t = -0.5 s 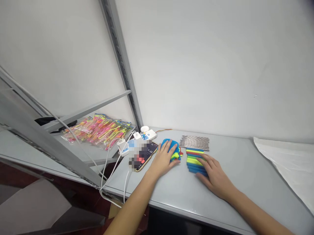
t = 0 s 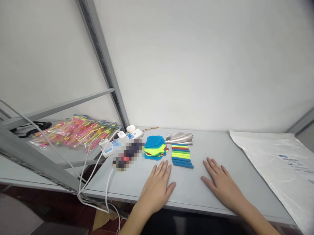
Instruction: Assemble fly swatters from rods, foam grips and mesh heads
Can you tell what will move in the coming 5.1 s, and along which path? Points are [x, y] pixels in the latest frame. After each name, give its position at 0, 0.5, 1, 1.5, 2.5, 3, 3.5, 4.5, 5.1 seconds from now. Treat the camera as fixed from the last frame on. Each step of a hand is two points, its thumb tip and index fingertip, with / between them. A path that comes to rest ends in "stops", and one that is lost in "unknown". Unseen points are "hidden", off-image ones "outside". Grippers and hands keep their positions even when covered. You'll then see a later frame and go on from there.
telescopic metal rod: hidden hidden hidden [178, 131] [179, 123] [204, 140] [218, 144] [212, 139] [206, 139]
blue foam grip: [184, 166] [184, 166] [184, 166] [184, 166] [184, 166] [185, 166] [214, 172] [200, 166] [200, 165]
left hand: [175, 183]/[174, 165] [174, 181]/[171, 165] [174, 169]/[177, 162] [176, 171]/[180, 163] [181, 171]/[180, 168] [183, 164]/[183, 165] [214, 167]/[210, 165] [207, 161]/[204, 168] [206, 161]/[204, 168]
right hand: [204, 178]/[203, 161] [204, 176]/[203, 161] [207, 167]/[204, 163] [174, 129]/[173, 131] [180, 119]/[180, 117] [212, 131]/[213, 129] [219, 135]/[221, 134] [222, 118]/[225, 130] [212, 116]/[217, 128]

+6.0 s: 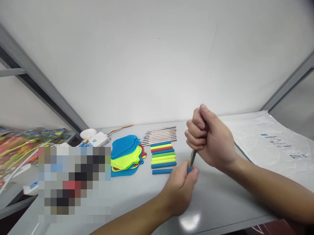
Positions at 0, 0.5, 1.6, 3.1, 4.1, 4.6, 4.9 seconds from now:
telescopic metal rod: [195, 150] [195, 143] hidden hidden outside hidden hidden
blue foam grip: [189, 170] [184, 166] [177, 162] [182, 153] [173, 206] outside [171, 233]
left hand: [195, 166]/[194, 178] [177, 153]/[194, 173] [171, 147]/[176, 168] [164, 148]/[175, 153] [145, 171]/[165, 185] [137, 201]/[163, 234] [137, 204]/[160, 230]
right hand: [200, 106]/[203, 130] [206, 105]/[211, 126] [193, 119]/[195, 137] [204, 106]/[212, 123] outside outside outside

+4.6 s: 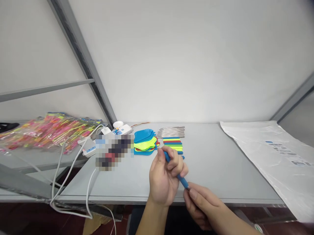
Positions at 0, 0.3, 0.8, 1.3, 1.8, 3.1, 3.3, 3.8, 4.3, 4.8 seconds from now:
telescopic metal rod: hidden hidden hidden [193, 183] [171, 168] [153, 162] [139, 154] [128, 148] [128, 152] [157, 158]
blue foam grip: [177, 171] [177, 173] [178, 176] [179, 176] [158, 172] [142, 174] [134, 169] [126, 177] [129, 175] [147, 174]
blue mesh swatter head: [144, 135] [144, 135] [144, 135] [144, 135] [144, 135] [144, 135] [144, 135] [144, 135] [144, 140] [179, 127]
left hand: [161, 148]/[174, 159] [160, 152]/[171, 167] [160, 158]/[172, 175] [163, 163]/[174, 171] [141, 172]/[142, 185] [143, 174]/[144, 179] [134, 170]/[140, 169] [126, 173]/[132, 162] [130, 168]/[135, 165] [152, 170]/[157, 171]

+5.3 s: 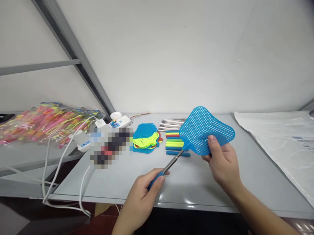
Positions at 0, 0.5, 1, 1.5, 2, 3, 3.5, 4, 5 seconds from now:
telescopic metal rod: [172, 163] [172, 168] [173, 165] [175, 163] [187, 173] [210, 162] [218, 148] [238, 141] [230, 159]
blue foam grip: [156, 181] [157, 182] [156, 182] [161, 177] hidden hidden [176, 192] [153, 191] [98, 187]
blue mesh swatter head: [205, 131] [205, 133] [203, 134] [204, 135] [197, 141] [248, 102] [294, 74] outside outside
left hand: [164, 177]/[170, 171] [160, 179]/[167, 177] [163, 179]/[170, 175] [171, 171]/[174, 181] [192, 174]/[200, 181] [193, 193]/[193, 208] [180, 198]/[180, 203] [180, 184]/[175, 201] [120, 182]/[114, 194]
right hand: [210, 137]/[209, 148] [210, 139]/[212, 153] [207, 139]/[211, 153] [206, 139]/[213, 155] [191, 158]/[199, 175] [200, 160]/[198, 173] [221, 140]/[213, 151] [225, 144]/[216, 153] [286, 139]/[261, 146]

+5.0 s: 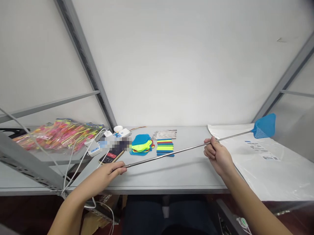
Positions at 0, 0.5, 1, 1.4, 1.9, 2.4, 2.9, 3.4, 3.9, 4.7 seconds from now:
telescopic metal rod: [189, 149] [178, 147] [184, 148] [196, 154] [199, 152] [191, 156] [175, 166] [171, 165] [182, 139] [191, 138]
blue foam grip: [113, 170] [97, 153] [106, 155] [137, 169] [151, 175] [154, 176] [156, 177] [158, 178] [182, 160] [195, 152]
blue mesh swatter head: [265, 127] [258, 142] [268, 141] [262, 138] [260, 127] [241, 136] [205, 151] [197, 150] [183, 123] [191, 131]
left hand: [126, 167]/[121, 177] [117, 155]/[117, 152] [127, 156]/[127, 152] [157, 166]/[154, 166] [162, 173]/[161, 172] [165, 172]/[164, 177] [164, 177]/[165, 180] [169, 172]/[170, 181] [181, 145]/[187, 152] [175, 151]/[173, 152]
right hand: [214, 137]/[206, 141] [196, 145]/[190, 146] [200, 145]/[196, 146] [186, 154]/[183, 156] [216, 140]/[209, 147] [191, 152]/[183, 156] [192, 152]/[182, 149] [182, 155]/[172, 153] [181, 146]/[182, 149] [193, 142]/[198, 148]

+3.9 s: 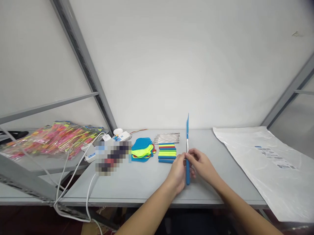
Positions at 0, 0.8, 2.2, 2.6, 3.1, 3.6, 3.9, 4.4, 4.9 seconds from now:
telescopic metal rod: [187, 147] [196, 143] [184, 142] [184, 142] hidden hidden hidden hidden hidden
blue foam grip: [188, 171] [200, 159] [199, 159] [199, 159] [199, 159] [199, 159] [199, 159] [199, 159] hidden
blue mesh swatter head: [187, 127] [195, 134] [192, 133] stops
telescopic metal rod: hidden [166, 130] [163, 133] [174, 117] [188, 128] [195, 130] [192, 131] [191, 128] [174, 131]
blue foam grip: [167, 161] hidden hidden [170, 149] [176, 154] [177, 147] [180, 154] [181, 156] [178, 157]
left hand: [186, 152]/[192, 160] [179, 158]/[177, 158] [180, 168]/[178, 167] [176, 149]/[178, 149] [177, 146]/[181, 152] [175, 144]/[174, 148] [182, 154]/[185, 162] [184, 156]/[183, 165] [184, 156]/[181, 164]
right hand: [186, 153]/[187, 157] [198, 147]/[203, 154] [168, 134]/[170, 135] [180, 123]/[182, 123] [195, 128]/[193, 137] [205, 131]/[196, 138] [200, 133]/[194, 140] [198, 129]/[193, 139] [175, 142]/[173, 142]

